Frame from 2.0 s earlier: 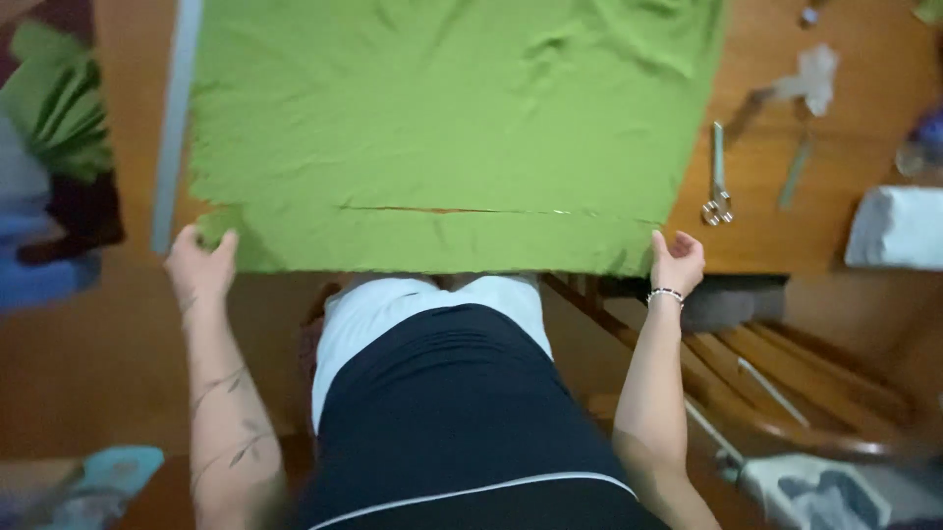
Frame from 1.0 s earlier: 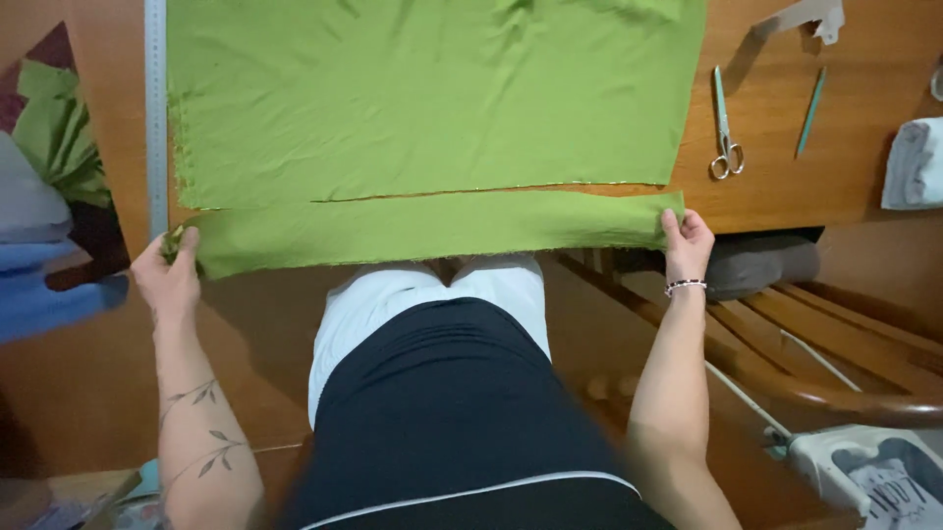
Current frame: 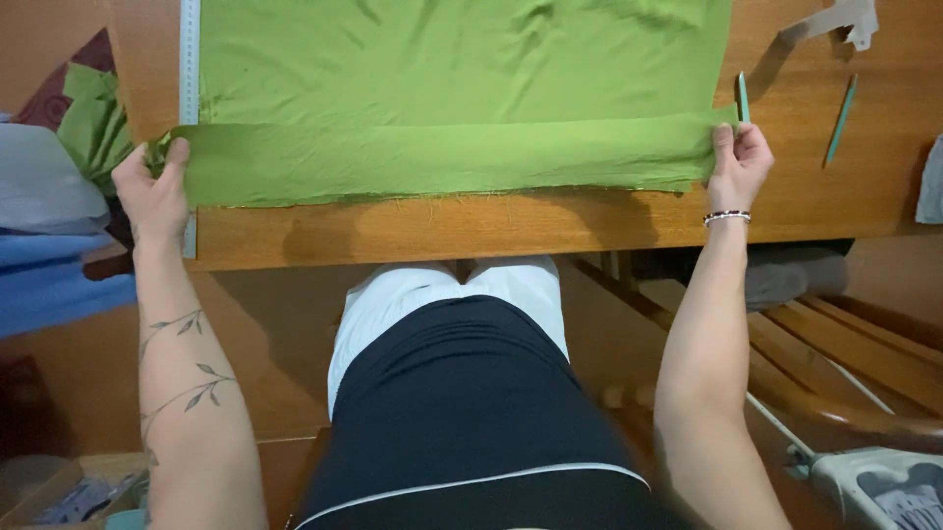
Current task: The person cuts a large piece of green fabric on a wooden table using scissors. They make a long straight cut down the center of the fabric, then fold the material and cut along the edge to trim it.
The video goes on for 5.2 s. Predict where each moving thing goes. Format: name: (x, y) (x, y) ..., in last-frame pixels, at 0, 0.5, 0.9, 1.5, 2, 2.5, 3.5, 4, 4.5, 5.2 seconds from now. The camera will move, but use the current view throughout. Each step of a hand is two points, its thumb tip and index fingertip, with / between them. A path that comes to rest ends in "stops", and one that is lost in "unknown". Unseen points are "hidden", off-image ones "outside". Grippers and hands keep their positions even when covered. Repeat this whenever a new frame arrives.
narrow green fabric strip: (449, 158) (453, 160) (448, 162) (451, 163) (452, 163) (452, 162) (439, 165) (414, 166) stops
left hand: (181, 136)/(181, 139) (198, 147)/(194, 171) (212, 151)/(200, 177) (209, 148)/(198, 177) (207, 154)/(202, 170) (210, 153)/(203, 173) (226, 163)/(220, 159) (198, 156)/(190, 146) (193, 155)/(184, 145) (204, 152)/(182, 132)
right hand: (722, 121)/(724, 136) (711, 126)/(713, 137) (697, 133)/(697, 141) (689, 140)/(696, 155) (690, 137)/(693, 149) (683, 142)/(696, 147) (646, 158)/(644, 154) (616, 168)/(619, 163) stops

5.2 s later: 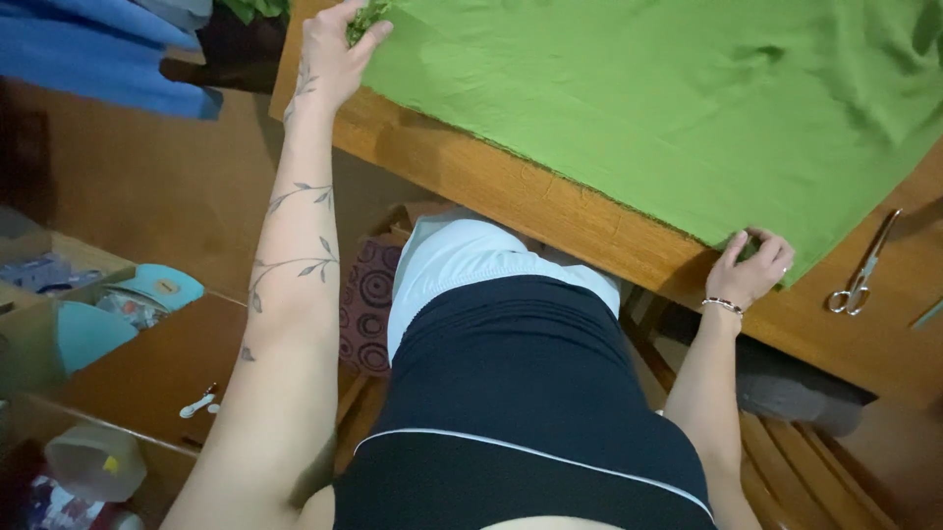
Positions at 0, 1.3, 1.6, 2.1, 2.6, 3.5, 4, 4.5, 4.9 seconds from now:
narrow green fabric strip: (575, 144) (572, 140) (573, 142) (571, 140) (588, 150) (649, 167) (676, 172) stops
metal scissors: (865, 269) (865, 269) (865, 269) (865, 269) (865, 269) (865, 269) (861, 269) (852, 269) (892, 272)
long metal ruler: outside outside (352, 14) (344, 26) (344, 26) (344, 26) hidden hidden hidden
left hand: (392, 20)/outside (382, 31)/(364, 33) (346, 34)/(348, 39) (400, 57)/(391, 32) (453, 79)/(411, 26) (696, 249)/(712, 221) (784, 314)/(824, 272) (781, 323)/(817, 272) (791, 326)/(817, 272)
right hand: (747, 232)/(754, 232) (753, 229)/(757, 233) (753, 227)/(759, 232) (755, 228)/(761, 234) (779, 245)/(807, 240) (866, 303)/(872, 304) (845, 315)/(875, 312) (847, 305)/(859, 303) (896, 302)/(927, 307)

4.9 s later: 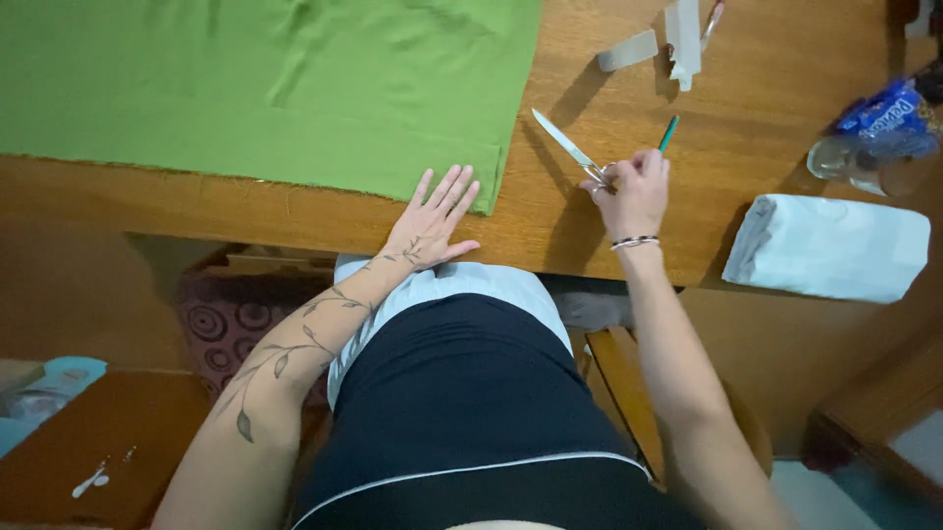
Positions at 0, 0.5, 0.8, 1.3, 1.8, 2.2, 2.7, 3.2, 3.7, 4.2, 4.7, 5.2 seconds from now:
narrow green fabric strip: (236, 144) (272, 150) (296, 154) (310, 160) (323, 159) (327, 159) (336, 161) (347, 162) (352, 164) stops
metal scissors: (581, 158) (588, 178) (578, 176) (566, 168) (565, 164) (568, 164) (555, 161) (552, 163) (545, 164) (546, 164) (537, 160) (535, 158)
left hand: (480, 247)/(479, 184) (498, 244)/(497, 187) (504, 233)/(500, 173) (501, 233)/(499, 176) (502, 233)/(501, 175) (502, 232)/(501, 174) (501, 233)/(500, 174) (501, 232)/(500, 174) (501, 233)/(500, 175) (499, 232)/(496, 175) (456, 231)/(439, 177) (453, 225)/(432, 171)
right hand: (594, 187)/(610, 183) (597, 217)/(624, 199) (588, 209)/(614, 191) (577, 199)/(604, 182) (579, 196)/(611, 173) (585, 197)/(615, 172) (563, 193)/(595, 171) (565, 196)/(595, 176) (553, 194)/(583, 175) (555, 199)/(585, 178) (546, 192)/(574, 176) (543, 192)/(576, 178)

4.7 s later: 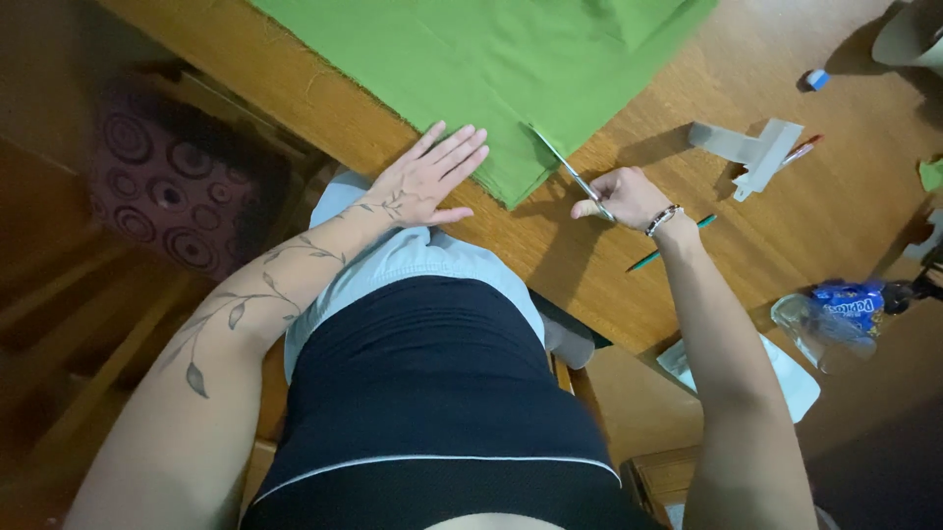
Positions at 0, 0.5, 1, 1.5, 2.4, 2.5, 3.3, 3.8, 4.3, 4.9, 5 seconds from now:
metal scissors: (579, 180) (577, 177) (574, 170) (571, 168) (561, 159) (561, 158) (557, 151) (547, 142) (539, 137) (531, 126) (530, 127)
left hand: (477, 212)/(492, 150) (477, 204)/(489, 140) (480, 203)/(496, 143) (477, 223)/(505, 170) (477, 221)/(504, 170) (476, 221)/(504, 171) (474, 222)/(501, 173) (444, 181)/(447, 115) (233, 1)/outside outside outside
right hand: (571, 216)/(602, 215) (568, 213)/(602, 217) (567, 207)/(596, 207) (565, 204)/(597, 206) (552, 195)/(586, 195) (553, 195)/(588, 193) (550, 188)/(580, 189) (538, 181)/(574, 184) (529, 173)/(578, 172) (524, 165)/(574, 167) (522, 166)/(575, 166)

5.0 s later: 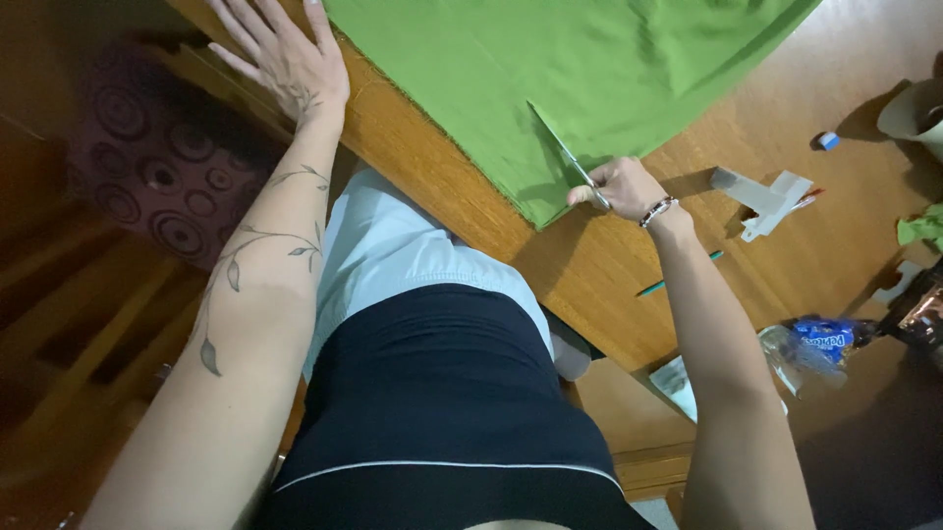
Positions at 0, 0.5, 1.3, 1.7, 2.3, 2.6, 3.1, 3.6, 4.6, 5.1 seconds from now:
metal scissors: (573, 159) (566, 150) (561, 147) (556, 139) (555, 138) (551, 133) (550, 133) (540, 119) (532, 106) (532, 103)
right hand: (561, 196)/(611, 201) (556, 186)/(599, 197) (553, 186)/(601, 189) (547, 176)/(596, 179) (546, 174)/(594, 176) (542, 169)/(573, 178) (542, 171)/(575, 179) (533, 157)/(568, 163) (525, 144)/(559, 154) (525, 140)/(558, 150)

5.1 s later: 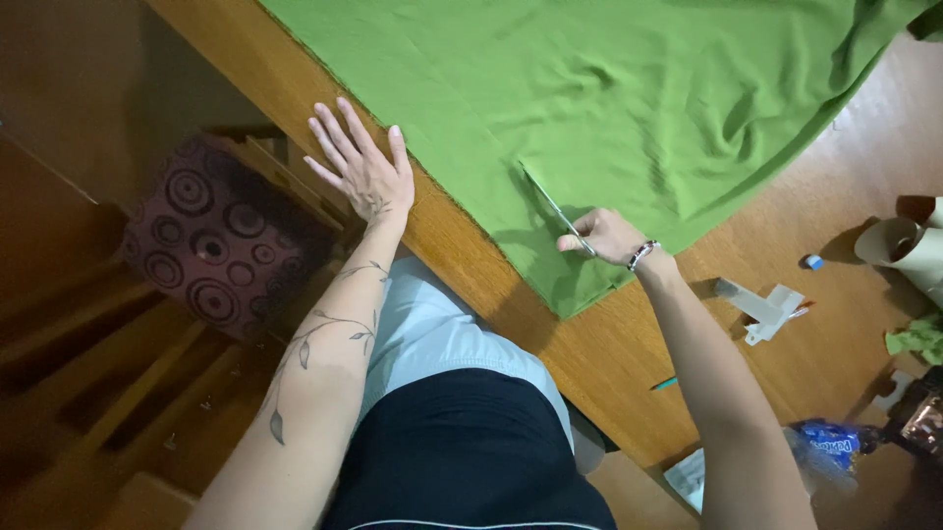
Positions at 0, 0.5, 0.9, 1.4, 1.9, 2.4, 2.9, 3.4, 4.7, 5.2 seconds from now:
narrow green fabric strip: (427, 132) (427, 132) (427, 132) (427, 132) (427, 132) (427, 132) (427, 132) (427, 132) (404, 115) (403, 111)
metal scissors: (560, 215) (546, 199) (546, 199) (540, 192) (534, 185) (532, 185) (526, 175) (520, 171) (508, 158) (508, 157)
left hand: (395, 129)/(341, 100) (394, 125)/(338, 100) (394, 125)/(339, 100) (393, 125)/(339, 101) (393, 125)/(339, 101) (391, 125)/(337, 101) (392, 126)/(338, 101) (394, 126)/(339, 100) (443, 129)/(400, 58) (443, 130)/(401, 57)
right hand: (553, 244)/(581, 253) (541, 231)/(581, 236) (540, 234)/(579, 240) (535, 223)/(575, 228) (529, 222)/(569, 226) (528, 223)/(565, 231) (518, 207)/(560, 215) (513, 207)/(557, 215) (498, 192)/(542, 205) (498, 191)/(542, 203)

